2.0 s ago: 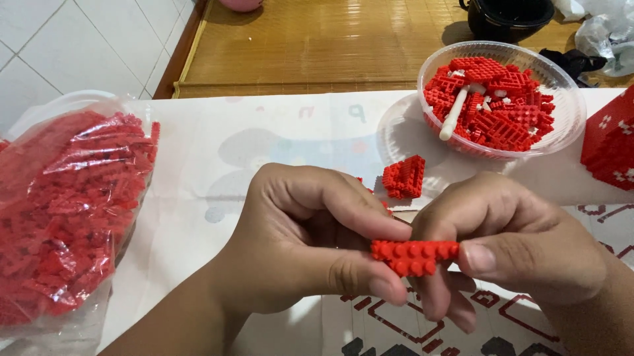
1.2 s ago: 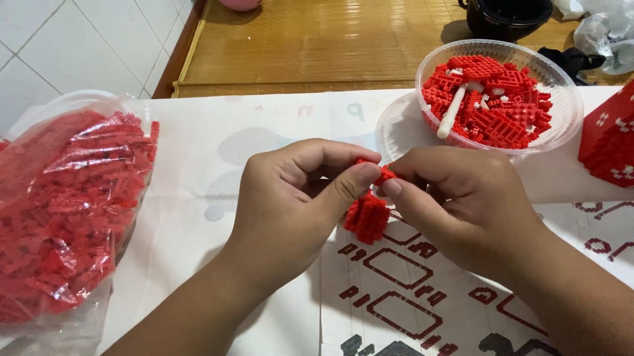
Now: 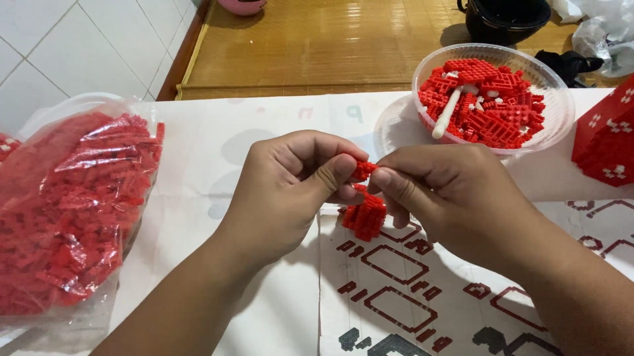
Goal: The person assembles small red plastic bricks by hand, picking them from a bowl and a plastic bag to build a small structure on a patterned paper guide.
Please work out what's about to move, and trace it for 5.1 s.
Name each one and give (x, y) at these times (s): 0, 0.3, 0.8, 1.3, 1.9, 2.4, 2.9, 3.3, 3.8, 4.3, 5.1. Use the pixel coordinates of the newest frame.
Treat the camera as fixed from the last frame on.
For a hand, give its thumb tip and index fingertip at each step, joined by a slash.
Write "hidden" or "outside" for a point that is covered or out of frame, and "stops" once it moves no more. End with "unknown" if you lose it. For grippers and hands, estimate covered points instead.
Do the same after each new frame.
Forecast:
small red brick piece: (362, 171) (361, 169) (317, 126) (348, 157) (372, 173) (369, 168) (377, 165) (373, 160) (369, 163) (374, 158) (376, 162)
thin red brick: hidden hidden (375, 150) (406, 204) hidden hidden (412, 208) stops
left hand: (354, 158)/(364, 159) (353, 157)/(363, 157) (306, 111)/(318, 109) (339, 149)/(346, 156) (364, 168)/(368, 170) (363, 171)/(369, 166) (375, 176)/(375, 164) (371, 174)/(374, 158) (365, 175)/(368, 165) (367, 174)/(373, 156) (368, 179)/(376, 150)
right hand: (374, 173)/(395, 217) (375, 174)/(397, 214) (386, 159)/(385, 188) (408, 222)/(439, 227) (377, 181)/(382, 206) (370, 180)/(368, 164) (383, 170)/(380, 159) (384, 164)/(382, 154) (375, 173)/(378, 159) (383, 168)/(386, 151) (386, 180)/(385, 154)

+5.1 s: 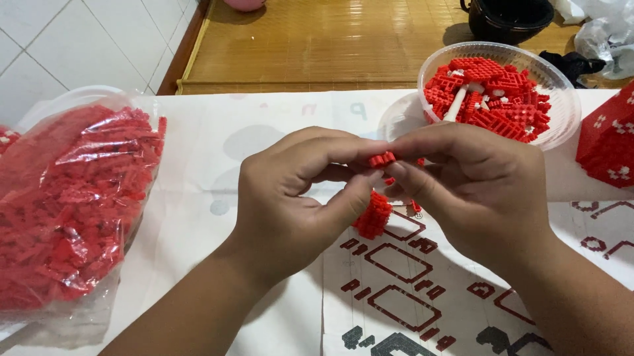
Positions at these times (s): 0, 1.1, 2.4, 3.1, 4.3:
small red brick piece: (380, 159) (366, 171) (374, 177) (374, 180) (366, 163)
left hand: (373, 175)/(382, 147) (358, 173)/(369, 176) (364, 171)/(373, 180) (370, 161)/(376, 177) (372, 169)/(377, 159)
right hand: (390, 177)/(390, 151) (373, 183)/(376, 212) (380, 189)/(399, 220) (390, 190)/(405, 220) (387, 183)/(391, 208)

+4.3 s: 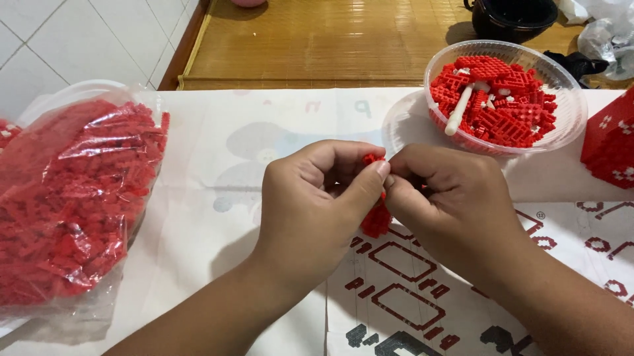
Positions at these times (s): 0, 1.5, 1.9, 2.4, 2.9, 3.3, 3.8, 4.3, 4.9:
hollow red brick structure: (376, 220) (381, 182) (384, 167) (371, 170) (366, 169) (373, 172) (377, 172) (383, 158) (392, 155)
small red brick piece: (373, 160) hidden hidden hidden hidden (420, 135) (393, 159) (401, 154) (419, 134)
left hand: (381, 166)/(385, 156) (368, 175)/(384, 159) (381, 167)/(381, 163) (386, 170)/(377, 166) (347, 156)/(376, 155) (361, 155)/(376, 159) (370, 155)/(386, 163) (377, 157)/(388, 143) (388, 181)/(390, 146)
right hand: (395, 180)/(398, 206) (419, 227)/(443, 221) (402, 212)/(411, 212) (432, 191)/(435, 192) (422, 155)/(407, 130) (429, 142)/(419, 127) (412, 161)/(399, 151) (410, 156)/(404, 143) (421, 142)/(431, 126)

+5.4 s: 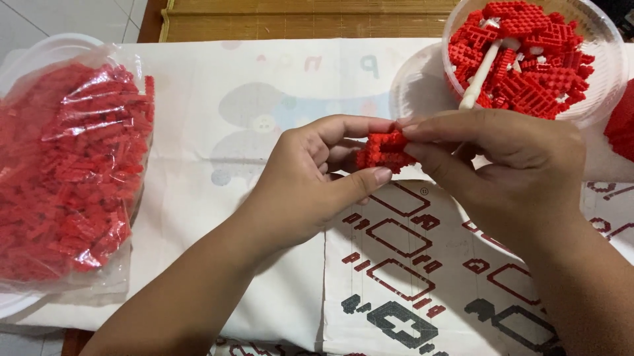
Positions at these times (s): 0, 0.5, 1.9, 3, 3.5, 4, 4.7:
hollow red brick structure: (386, 151) (392, 149) (374, 145) (373, 151) (374, 146) (378, 153) (377, 145)
small red brick piece: (398, 130) (402, 132) (431, 314) (434, 317) (442, 208) hidden hidden
left hand: (391, 177)/(395, 129) (384, 164)/(398, 129) (358, 143)/(373, 123) (356, 150)/(375, 138) (347, 130)/(379, 125) (356, 134)/(391, 131) (387, 157)/(398, 130)
right hand: (408, 143)/(413, 129) (410, 137)/(415, 121) (435, 315)/(356, 281) (449, 312)/(364, 298) (453, 214)/(443, 159) (398, 147)/(401, 152) (398, 144)/(400, 145)

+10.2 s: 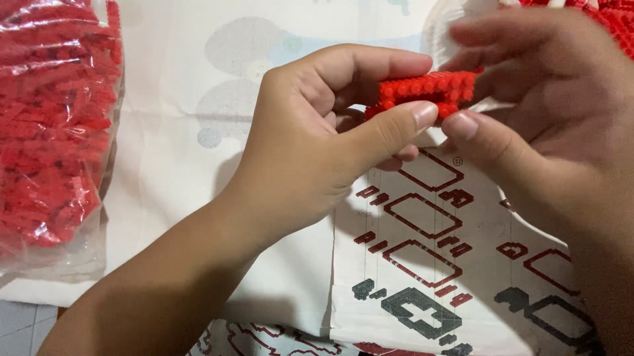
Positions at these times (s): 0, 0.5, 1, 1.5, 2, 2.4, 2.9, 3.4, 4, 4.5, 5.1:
hollow red brick structure: (424, 96) (426, 98) (425, 104) (424, 107) (432, 109) (434, 108) (430, 103) (449, 115) (457, 111) (485, 87) (487, 96)
left hand: (430, 111)/(431, 68) (431, 118)/(435, 70) (434, 131)/(437, 79) (395, 71)/(437, 69) (432, 127)/(442, 83) (440, 133)/(442, 86) (438, 123)/(436, 81) (434, 116)/(446, 95) (433, 123)/(442, 97) (401, 75)/(409, 63) (376, 123)/(386, 97)
right hand: (445, 116)/(465, 38) (437, 123)/(434, 80) (439, 122)/(433, 83) (487, 93)/(443, 78) (444, 127)/(431, 88) (448, 130)/(435, 89) (445, 126)/(431, 83) (457, 125)/(443, 101) (462, 127)/(446, 95) (497, 106)/(464, 68) (508, 109)/(471, 77)

